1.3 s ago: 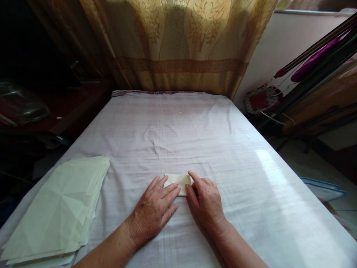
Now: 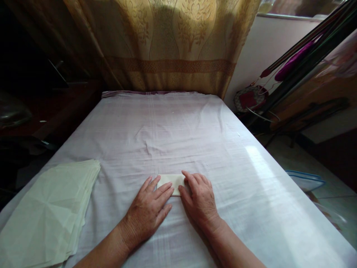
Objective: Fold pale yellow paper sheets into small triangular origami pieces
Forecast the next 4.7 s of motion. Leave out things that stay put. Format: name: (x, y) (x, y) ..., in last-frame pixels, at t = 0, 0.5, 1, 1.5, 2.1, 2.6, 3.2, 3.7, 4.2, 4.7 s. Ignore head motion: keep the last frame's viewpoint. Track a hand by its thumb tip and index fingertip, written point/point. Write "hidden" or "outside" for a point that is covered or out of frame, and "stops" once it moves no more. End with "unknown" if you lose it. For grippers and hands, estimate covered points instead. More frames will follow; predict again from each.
small folded pale yellow paper: (171, 185) (171, 185) (171, 184) (172, 185) (171, 185) (170, 186) (171, 186) (171, 185) (164, 173) (165, 178)
left hand: (169, 204)/(175, 190) (171, 204)/(175, 190) (171, 204)/(175, 191) (169, 211)/(178, 193) (157, 219)/(166, 197) (152, 217)/(158, 198) (164, 181)/(164, 178) (161, 181)/(165, 174) (163, 180)/(155, 160) (165, 181)/(173, 176)
right hand: (184, 185)/(182, 173) (182, 185)/(177, 178) (177, 189)/(178, 179) (186, 192)/(183, 179) (186, 192)/(183, 180) (185, 191)/(183, 180) (185, 191)/(185, 178) (191, 188)/(188, 175) (180, 199)/(171, 186) (175, 202)/(168, 189)

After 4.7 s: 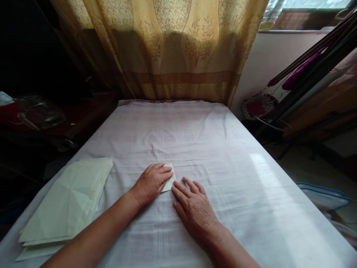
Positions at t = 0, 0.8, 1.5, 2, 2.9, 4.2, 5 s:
left hand: (167, 180)/(175, 176) (166, 187)/(172, 169) (164, 191)/(171, 169) (161, 191)/(166, 167) (161, 186)/(160, 165) (161, 183)/(160, 167) (157, 175)/(159, 165)
right hand: (176, 201)/(170, 188) (171, 201)/(167, 188) (172, 203)/(172, 186) (179, 195)/(176, 187) (173, 190)/(172, 174) (169, 195)/(170, 177) (177, 182)/(173, 180)

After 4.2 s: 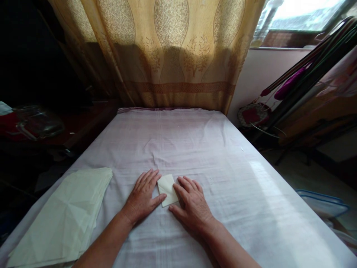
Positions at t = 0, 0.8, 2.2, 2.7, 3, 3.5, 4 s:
small folded pale yellow paper: (168, 190) (168, 188) (171, 188) (170, 190) (170, 189) (173, 179) (174, 181)
left hand: (163, 194)/(161, 177) (158, 186)/(160, 175) (157, 182)/(157, 174) (158, 183)/(157, 184) (159, 183)/(156, 182) (160, 187)/(161, 186) (163, 193)/(163, 194)
right hand: (171, 206)/(172, 187) (179, 192)/(175, 190) (188, 188)/(185, 179) (187, 188)/(184, 181) (188, 187)/(187, 187) (188, 185)/(187, 183) (190, 184)/(191, 172)

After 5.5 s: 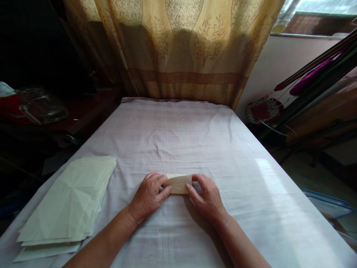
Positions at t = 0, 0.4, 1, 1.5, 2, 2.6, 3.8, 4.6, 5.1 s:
left hand: (170, 186)/(169, 186) (172, 188)/(178, 180) (179, 203)/(181, 182) (171, 213)/(180, 193) (171, 213)/(180, 193) (160, 216)/(168, 194) (171, 188)/(171, 187) (172, 189)/(169, 189) (172, 190)/(172, 179)
right hand: (188, 185)/(187, 180) (189, 183)/(187, 174) (184, 198)/(180, 181) (185, 204)/(180, 186) (185, 212)/(178, 192) (188, 212)/(183, 197) (183, 204)/(183, 181) (189, 191)/(187, 178) (190, 191)/(188, 179)

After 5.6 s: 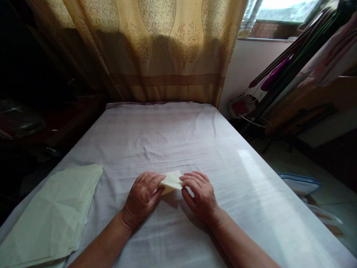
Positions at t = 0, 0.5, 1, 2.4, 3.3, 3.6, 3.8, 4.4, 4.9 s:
small folded pale yellow paper: (171, 182) (168, 186) (168, 184) (169, 179) (179, 184) stops
left hand: (160, 185)/(165, 178) (154, 184)/(162, 184) (159, 204)/(164, 195) (163, 197)/(169, 190) (172, 194)/(173, 189) (170, 193)/(173, 190) (171, 190)/(172, 190) (170, 191)/(173, 188) (170, 195)/(175, 194)
right hand: (184, 186)/(180, 187) (175, 196)/(168, 193) (171, 200)/(167, 198) (175, 189)/(176, 192) (195, 185)/(191, 183) (182, 199)/(176, 200) (183, 200)/(177, 199) (184, 203)/(177, 204) (183, 202)/(177, 204)

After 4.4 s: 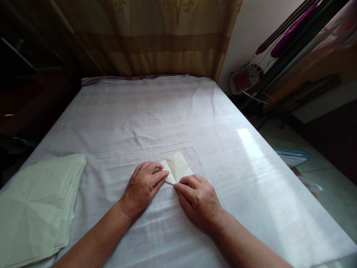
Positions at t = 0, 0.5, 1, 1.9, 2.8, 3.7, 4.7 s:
left hand: (165, 178)/(168, 174) (165, 183)/(170, 181) (166, 184)/(171, 181) (167, 185)/(171, 181) (166, 185)/(170, 182) (161, 196)/(167, 184) (151, 185)/(154, 177)

